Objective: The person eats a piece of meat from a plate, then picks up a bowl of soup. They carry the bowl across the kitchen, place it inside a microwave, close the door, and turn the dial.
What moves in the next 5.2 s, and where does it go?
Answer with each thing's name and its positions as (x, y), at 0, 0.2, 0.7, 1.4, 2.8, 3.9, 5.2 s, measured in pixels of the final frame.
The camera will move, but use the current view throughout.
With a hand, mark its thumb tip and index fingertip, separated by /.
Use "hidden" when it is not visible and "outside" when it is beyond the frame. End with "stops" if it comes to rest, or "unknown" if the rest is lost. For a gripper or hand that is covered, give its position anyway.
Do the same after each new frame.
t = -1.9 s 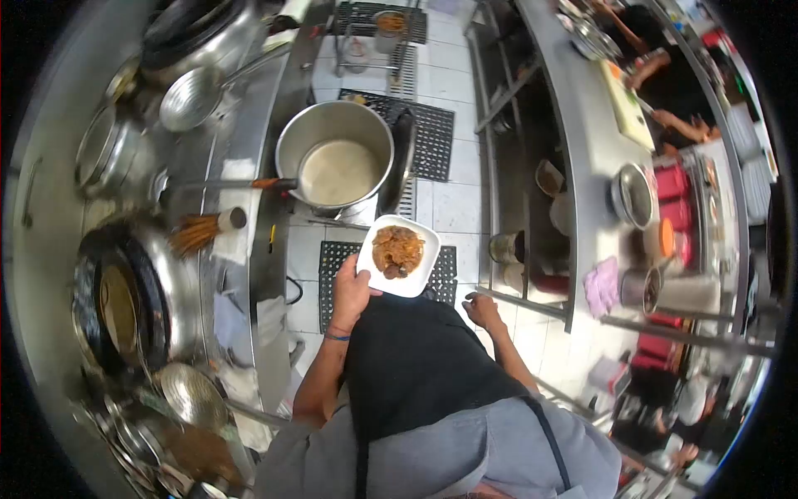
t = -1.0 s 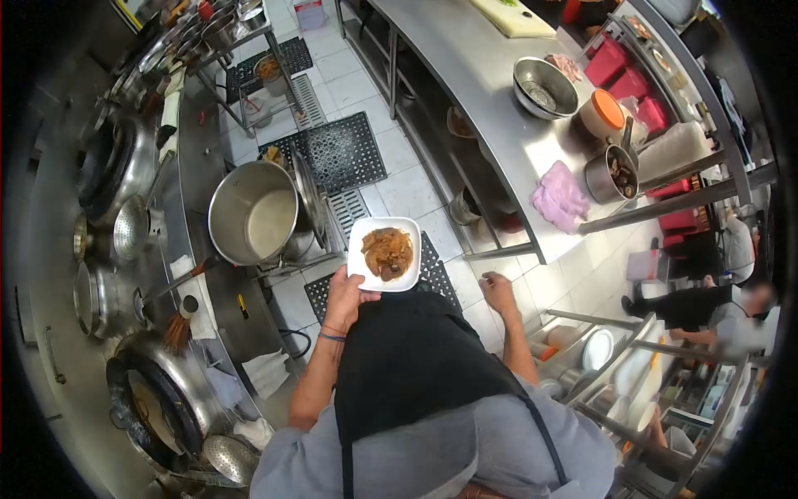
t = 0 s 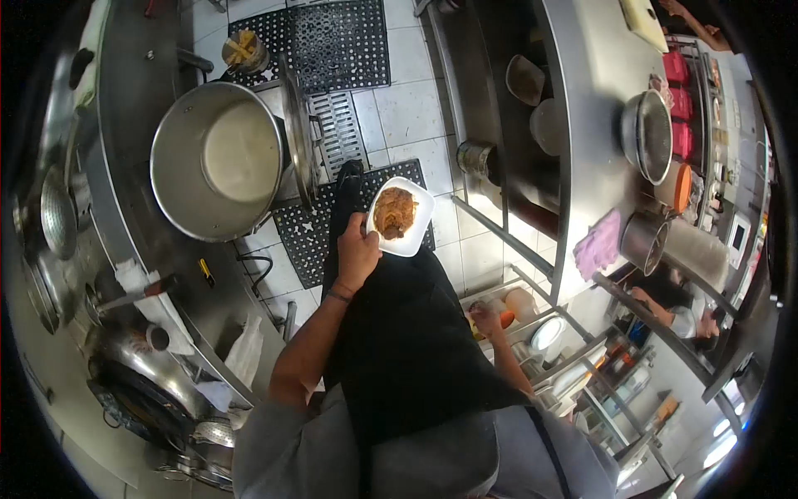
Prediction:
square white plate of meat: (399, 216) (402, 194) (406, 187) (408, 158) (469, 174) (455, 142) hidden
round white plate: (547, 127) (547, 127) (547, 127) (552, 133) (465, 162) (458, 128) hidden
white bowl of soup with corn: hidden hidden hidden (540, 114) (540, 114) (538, 143) (516, 227)
left hand: (371, 233)/(372, 222) (372, 207)/(375, 197) (383, 201)/(384, 190) (387, 169)/(387, 160) (442, 163)/(444, 164) (431, 139)/(435, 135) (494, 153)/(496, 150)
right hand: (473, 308)/(473, 308) (480, 264)/(478, 270) (537, 142)/(540, 143) (552, 160)/(555, 154) (476, 196)/(484, 177) (529, 165)/(523, 159) (489, 249)/(496, 240)

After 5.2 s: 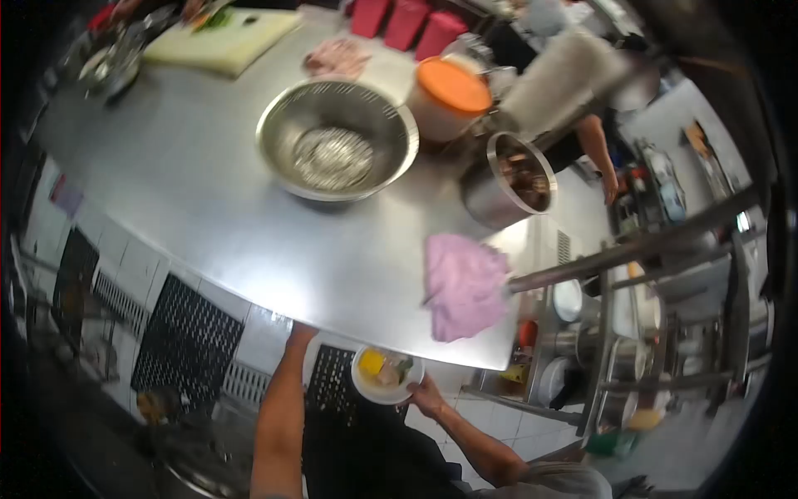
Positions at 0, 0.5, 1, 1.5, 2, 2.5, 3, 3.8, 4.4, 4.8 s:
white bowl of soup with corn: (387, 371) (385, 410) (395, 456) outside outside (538, 497) (607, 358) (623, 212) (590, 150) (597, 116)
left hand: (324, 312)/(324, 305) (349, 418)/(349, 410) (352, 467)/(354, 450) outside/(362, 495) outside outside/(492, 487) (593, 345)/(579, 341) (604, 200)/(594, 200) (573, 144)/(564, 148) (577, 105)/(569, 110)
right hand: (407, 386)/(408, 366) (406, 416)/(396, 394) (423, 457)/(401, 425) (466, 447)/(453, 428) (502, 486)/(497, 473) (537, 458)/(533, 448) (615, 354)/(613, 345) (634, 238)/(632, 228) (598, 143)/(587, 139) (602, 124)/(587, 120)

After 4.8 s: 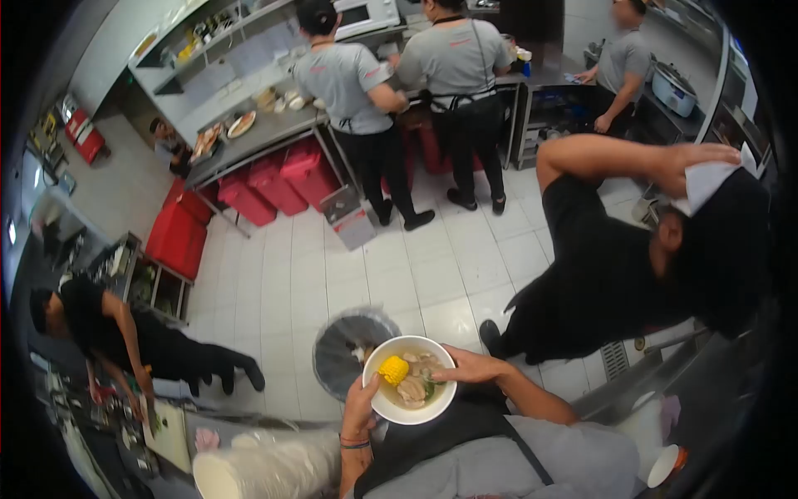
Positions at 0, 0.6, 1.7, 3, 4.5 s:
white bowl of soup with corn: (409, 379) (421, 336) (371, 376) (428, 198) (337, 134)
left hand: (375, 371)/(381, 365) (362, 333)/(375, 335) (343, 388)/(347, 378) (351, 180)/(356, 184) (272, 106)/(284, 110)
right hand: (433, 376)/(422, 351) (450, 342)/(438, 314) (395, 374)/(388, 352) (448, 207)/(448, 193) (347, 132)/(358, 130)

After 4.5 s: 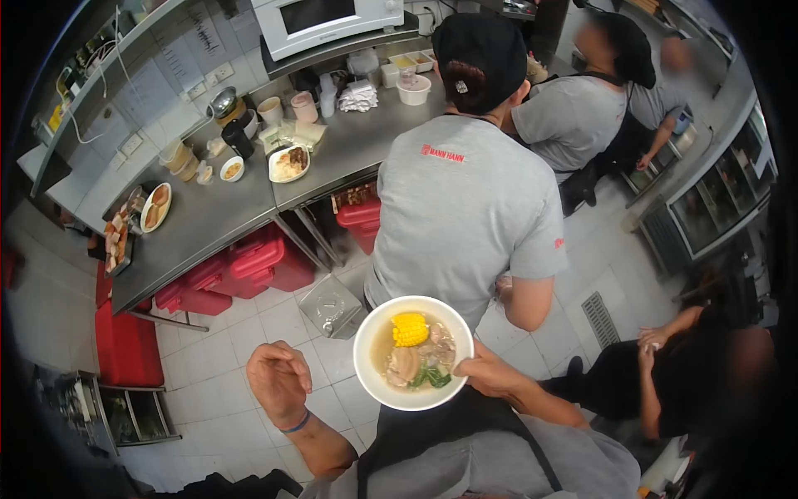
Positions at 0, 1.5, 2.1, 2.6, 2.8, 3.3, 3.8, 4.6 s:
white bowl of soup with corn: (413, 352) (604, 213) (572, 172) (560, 162) (550, 161) (527, 143) (509, 137) (502, 121)
white microwave door: (317, 15) (317, 15) (317, 15) (317, 15) (317, 15) (317, 15) (317, 15) (283, 6)
left hand: (255, 363)/(287, 357) (627, 304)/(621, 287) (621, 192)/(617, 193) (573, 104)/(565, 103) (523, 72)/(514, 67) (426, 33)/(423, 34) (417, 30)/(416, 32) outside
right hand: (452, 370)/(443, 326) (627, 235)/(614, 219) (594, 181)/(576, 165) (578, 163)/(560, 153) (572, 164)/(551, 151) (552, 146)/(532, 137) (536, 139)/(520, 131) (525, 121)/(506, 115)

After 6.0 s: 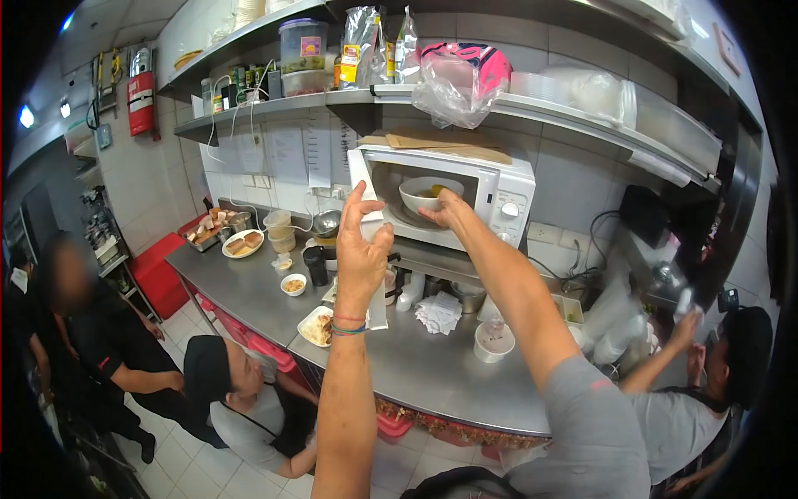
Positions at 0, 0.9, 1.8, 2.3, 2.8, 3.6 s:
white microwave door: (363, 193) (412, 208) (419, 203) stops
left hand: (384, 226)/(380, 209) (498, 197)/(494, 178) (475, 341)/(471, 313) (447, 453)/(444, 431) (441, 476)/(438, 457) (435, 498)/(432, 484)
right hand: (433, 188)/(432, 191) (501, 291)/(495, 286) (499, 240)/(498, 249) (500, 242)/(499, 249) (496, 245)/(495, 246) (489, 298)/(485, 305)

